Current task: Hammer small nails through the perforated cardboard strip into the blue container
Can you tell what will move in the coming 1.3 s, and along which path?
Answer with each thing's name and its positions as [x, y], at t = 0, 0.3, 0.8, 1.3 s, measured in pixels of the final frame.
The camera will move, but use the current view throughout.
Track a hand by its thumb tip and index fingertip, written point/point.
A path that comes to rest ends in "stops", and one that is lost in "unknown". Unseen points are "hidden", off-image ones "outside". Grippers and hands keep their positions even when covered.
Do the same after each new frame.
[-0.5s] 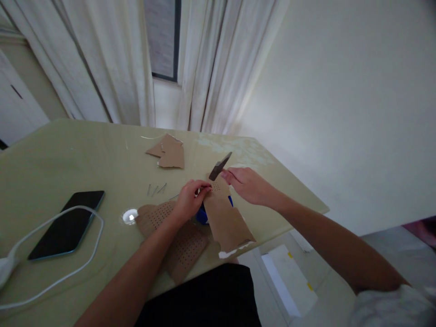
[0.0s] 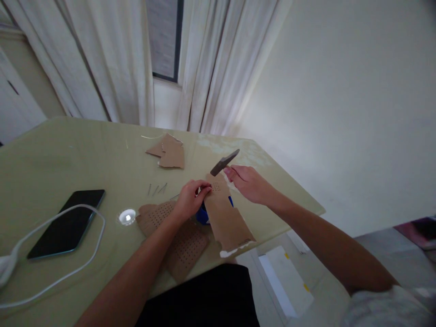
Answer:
wooden-handled hammer: [226, 165] [225, 167] [223, 169] [217, 182]
left hand: [208, 188]/[211, 189] [208, 189]/[210, 190] [209, 190]/[211, 190] [212, 198]/[212, 186]
right hand: [222, 171]/[228, 185] [222, 171]/[229, 186] [220, 174]/[226, 188] [217, 182]/[223, 194]

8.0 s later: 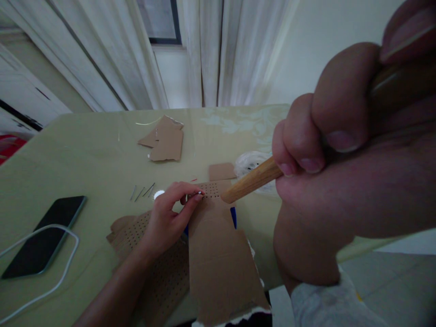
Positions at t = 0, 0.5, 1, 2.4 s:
long perforated cardboard strip: [219, 253] [219, 253] [219, 253] [224, 242]

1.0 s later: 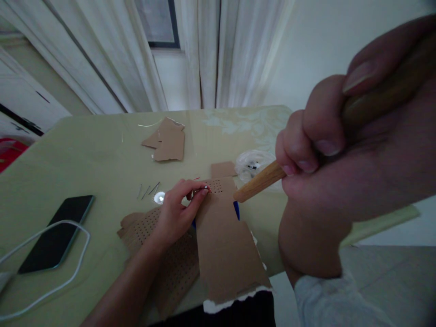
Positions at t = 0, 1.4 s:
wooden-handled hammer: [327, 132] [221, 169]
long perforated cardboard strip: [225, 242] [229, 234]

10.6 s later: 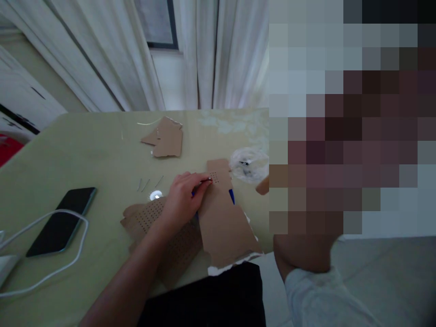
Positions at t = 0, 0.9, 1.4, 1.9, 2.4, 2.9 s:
wooden-handled hammer: [337, 127] [222, 166] [224, 153] [220, 165] [221, 169] [226, 166]
left hand: [207, 182]/[211, 181] [208, 181]/[213, 180] [208, 181]/[214, 179] [207, 182]/[213, 183] [209, 183]/[213, 184] [215, 192]/[213, 176]

